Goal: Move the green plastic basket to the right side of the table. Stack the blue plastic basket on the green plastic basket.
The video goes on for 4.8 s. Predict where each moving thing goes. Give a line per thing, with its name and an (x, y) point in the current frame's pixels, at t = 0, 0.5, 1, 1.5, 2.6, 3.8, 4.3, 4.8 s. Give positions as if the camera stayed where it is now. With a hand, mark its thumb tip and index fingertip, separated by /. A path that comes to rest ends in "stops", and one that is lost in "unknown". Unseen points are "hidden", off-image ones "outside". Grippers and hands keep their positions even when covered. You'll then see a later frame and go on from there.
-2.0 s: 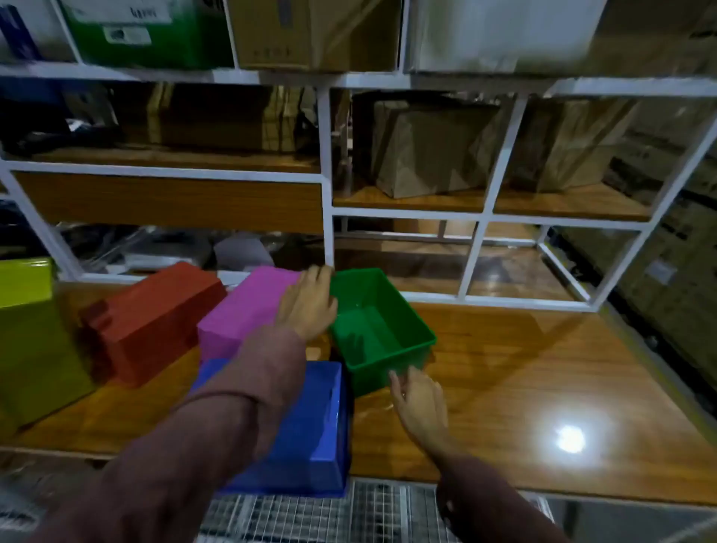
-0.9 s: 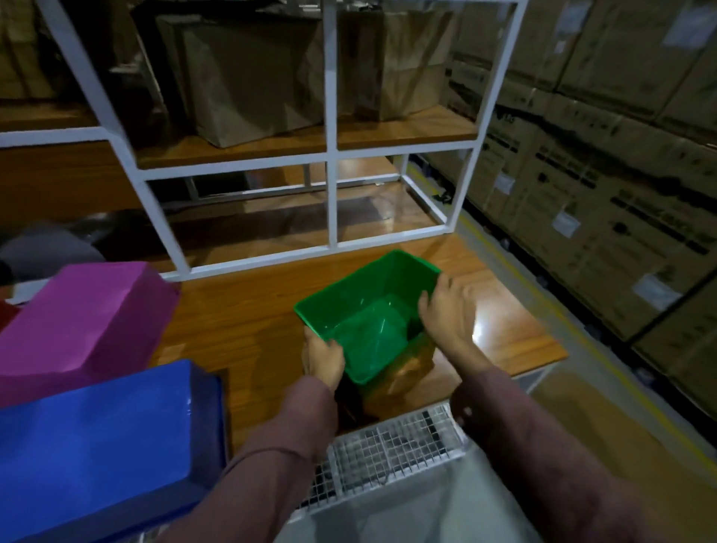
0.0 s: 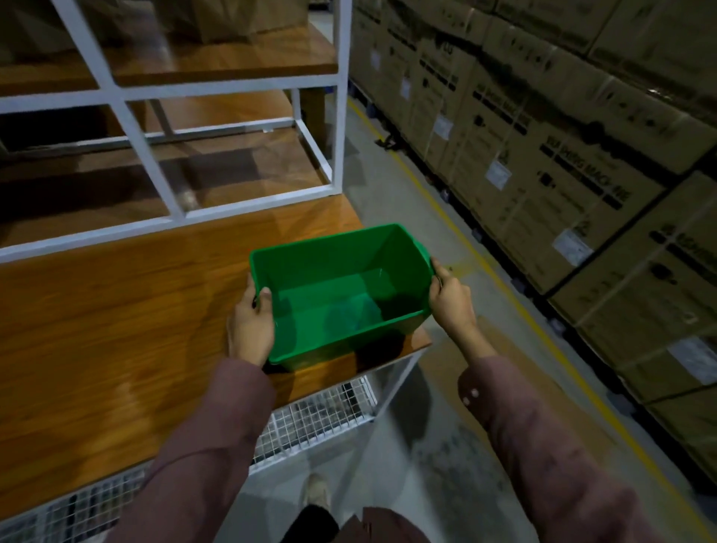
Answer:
green plastic basket: (342, 296) (352, 340) stops
blue plastic basket: outside outside outside (57, 424) (257, 338) (346, 298) (383, 276) (383, 276)
left hand: (264, 289)/(250, 272) (246, 304)/(233, 294) outside outside (40, 222)/(53, 175) (274, 310)/(265, 306) (64, 405)/(64, 386) outside
right hand: (437, 278)/(435, 258) (441, 281)/(466, 261) outside outside (272, 227)/(289, 166) (438, 253)/(439, 240) (277, 281)/(291, 261) outside

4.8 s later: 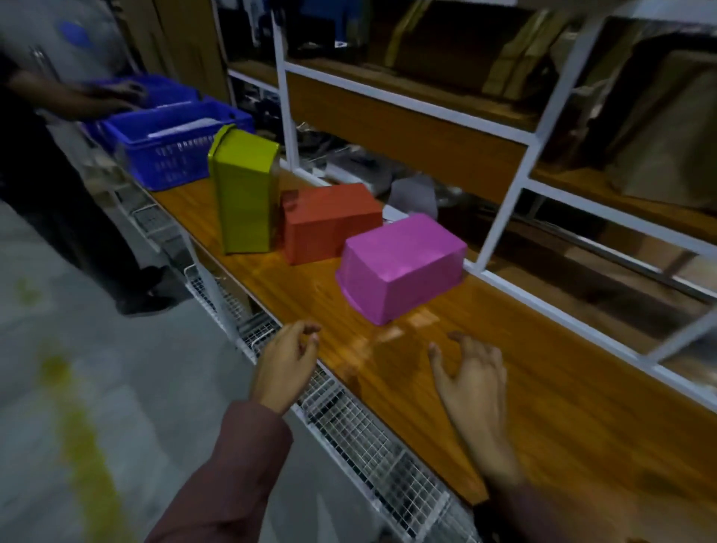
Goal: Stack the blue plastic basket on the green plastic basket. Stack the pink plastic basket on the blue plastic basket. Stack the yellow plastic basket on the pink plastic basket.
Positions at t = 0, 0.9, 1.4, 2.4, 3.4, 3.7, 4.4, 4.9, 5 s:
pink plastic basket: (401, 266) (400, 269) (431, 309) outside outside outside stops
left hand: (317, 333)/(323, 327) (337, 258)/(334, 258) (360, 211)/(376, 239) outside outside outside (294, 345)/(303, 335) (208, 244)/(214, 237) (196, 216)/(201, 209)
right hand: (434, 348)/(449, 340) (451, 221)/(456, 245) (524, 336)/(496, 338) unknown

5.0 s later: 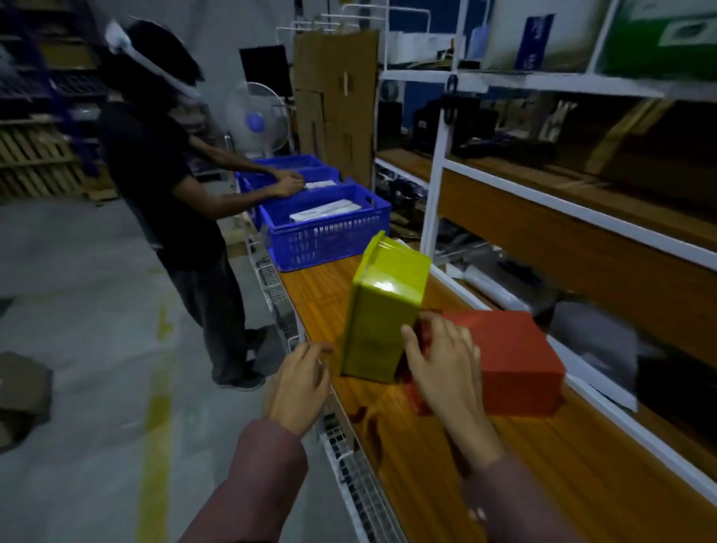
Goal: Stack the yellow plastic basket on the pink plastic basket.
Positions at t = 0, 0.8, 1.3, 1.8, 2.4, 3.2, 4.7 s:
yellow plastic basket: (383, 308) (389, 292) outside hidden hidden hidden hidden
left hand: (326, 363)/(333, 351) (336, 286)/(331, 289) (581, 411)/(592, 392) unknown
right hand: (407, 326)/(420, 318) (426, 248)/(437, 235) unknown

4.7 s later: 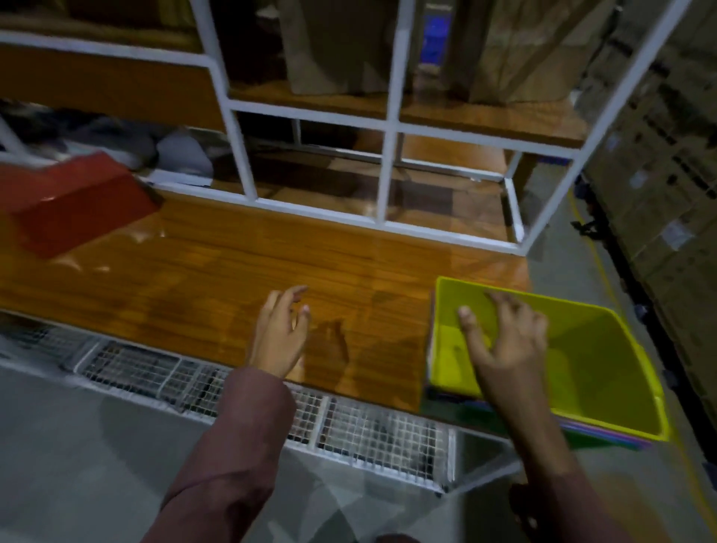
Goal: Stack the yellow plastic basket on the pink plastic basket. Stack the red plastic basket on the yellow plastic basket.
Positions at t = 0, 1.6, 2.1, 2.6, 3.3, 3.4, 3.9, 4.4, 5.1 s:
red plastic basket: (76, 202) (63, 199) (53, 201) (39, 204) (204, 315) (295, 316) (547, 290) (547, 337) (527, 338)
left hand: (307, 305)/(308, 287) outside/(9, 208) unknown
right hand: (468, 310)/(488, 299) (89, 145)/(121, 160) unknown

